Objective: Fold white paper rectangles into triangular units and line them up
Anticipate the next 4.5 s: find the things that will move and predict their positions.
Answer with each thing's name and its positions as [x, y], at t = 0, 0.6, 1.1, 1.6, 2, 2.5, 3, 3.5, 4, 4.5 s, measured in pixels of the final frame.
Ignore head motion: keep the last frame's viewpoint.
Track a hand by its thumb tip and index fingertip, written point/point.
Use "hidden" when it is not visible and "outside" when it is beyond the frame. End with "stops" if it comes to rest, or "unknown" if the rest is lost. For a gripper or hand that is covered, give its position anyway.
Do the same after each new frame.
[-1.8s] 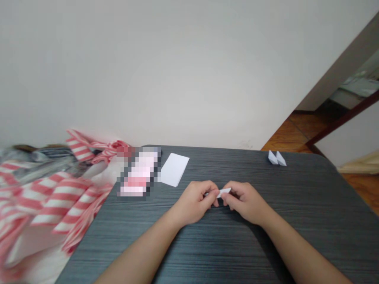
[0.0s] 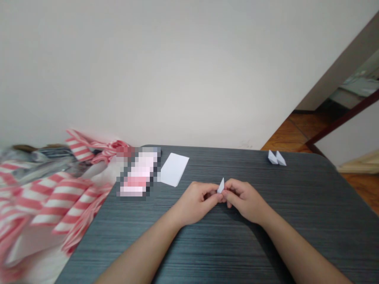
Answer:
left hand: [224, 196]/[224, 204] [222, 195]/[223, 200] [222, 196]/[221, 200] [220, 195]/[223, 201] [216, 189]/[221, 190] [217, 190]/[219, 194] [218, 192]/[221, 197] [217, 193]/[218, 199] [217, 194]/[218, 198] [220, 194]/[220, 200]

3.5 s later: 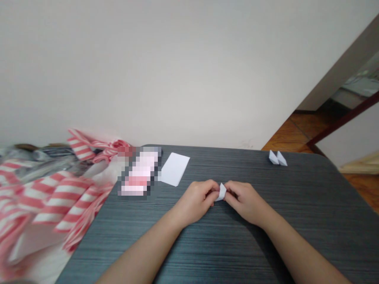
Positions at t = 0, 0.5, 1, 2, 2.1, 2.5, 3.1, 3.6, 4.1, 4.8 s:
folded white paper triangle: [222, 192] [223, 192] [224, 191] [223, 191] [223, 191] [222, 192] [222, 193] [218, 186] stops
right hand: [224, 193]/[227, 201] [225, 192]/[223, 197] [227, 190]/[225, 197] [224, 192]/[224, 197] [224, 192]/[224, 197] [225, 193]/[225, 199] [224, 194]/[225, 199] [225, 192]/[220, 192] stops

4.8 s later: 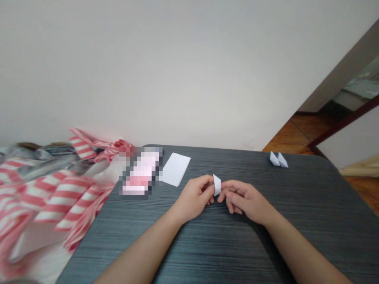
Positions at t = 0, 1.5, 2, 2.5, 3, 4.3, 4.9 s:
folded white paper triangle: [217, 185] [224, 183] [221, 182] [268, 152] [279, 154] [273, 158] [272, 158]
left hand: [215, 188]/[217, 193] [216, 181]/[217, 178] [213, 178]/[215, 183] [223, 178]/[221, 177] [227, 180]/[226, 181] [224, 180]/[223, 182] [224, 180]/[224, 182]
right hand: [224, 194]/[219, 191] [233, 185]/[230, 184] [231, 187]/[228, 191] [271, 162]/[269, 165] [280, 162]/[278, 165] [279, 164]/[278, 168] [275, 167]/[276, 170]

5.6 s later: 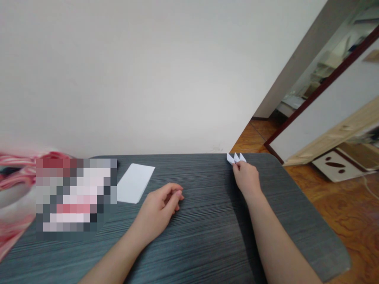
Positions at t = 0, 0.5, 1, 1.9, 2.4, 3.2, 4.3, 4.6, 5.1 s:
white paper rectangle: [135, 183] [135, 183] [130, 177] [141, 177] [153, 175] [186, 189] [187, 199] [189, 199] [193, 191]
left hand: [182, 192]/[184, 194] [179, 192]/[181, 193] [150, 184]/[153, 175] [140, 184]/[143, 190] [132, 178]/[137, 177] [174, 188]/[170, 188] [179, 192]/[179, 189] [180, 193]/[181, 186] [180, 192]/[181, 201]
right hand: [235, 165]/[235, 169] [229, 165]/[230, 169] [198, 191]/[194, 176] [198, 191]/[196, 176] [198, 190]/[196, 176] [200, 185]/[193, 177] [196, 190]/[188, 184] [193, 195]/[187, 193] [198, 188]/[193, 184]

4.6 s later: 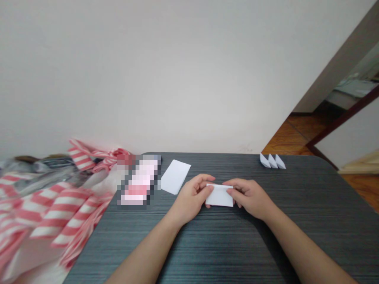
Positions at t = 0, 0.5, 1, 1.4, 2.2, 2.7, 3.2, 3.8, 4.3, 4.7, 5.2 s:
white paper rectangle: [220, 196] [224, 188] [224, 188] [224, 190] [228, 200] [228, 203] [228, 203] [228, 202] [228, 201] [227, 198] [227, 197]
left hand: [216, 187]/[216, 181] [216, 186]/[216, 195] [217, 187]/[216, 196] [216, 189]/[216, 198] [218, 196]/[217, 207] [218, 199]/[215, 210] [218, 199]/[217, 208] [217, 198]/[217, 206] [218, 197]/[217, 206] stops
right hand: [227, 191]/[221, 188] [232, 185]/[226, 181] [232, 185]/[226, 181] [231, 187]/[225, 182] [223, 192]/[222, 197] [223, 190]/[221, 196] [224, 190]/[221, 198] [224, 189]/[224, 199] [224, 191]/[225, 201] [227, 189]/[226, 197] [229, 188]/[228, 197]

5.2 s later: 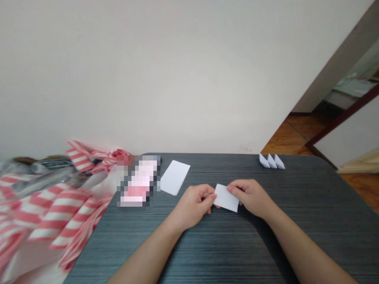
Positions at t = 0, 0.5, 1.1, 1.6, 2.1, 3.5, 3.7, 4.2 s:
white paper rectangle: [226, 198] [225, 196] [224, 194] [222, 192] [221, 203] [224, 205] [223, 202] [221, 211]
left hand: [217, 195]/[217, 205] [215, 195]/[216, 204] [215, 193]/[215, 202] [214, 190]/[214, 200] [215, 189]/[218, 196] [215, 193]/[214, 206] [214, 190]/[214, 203] [218, 198]/[219, 208]

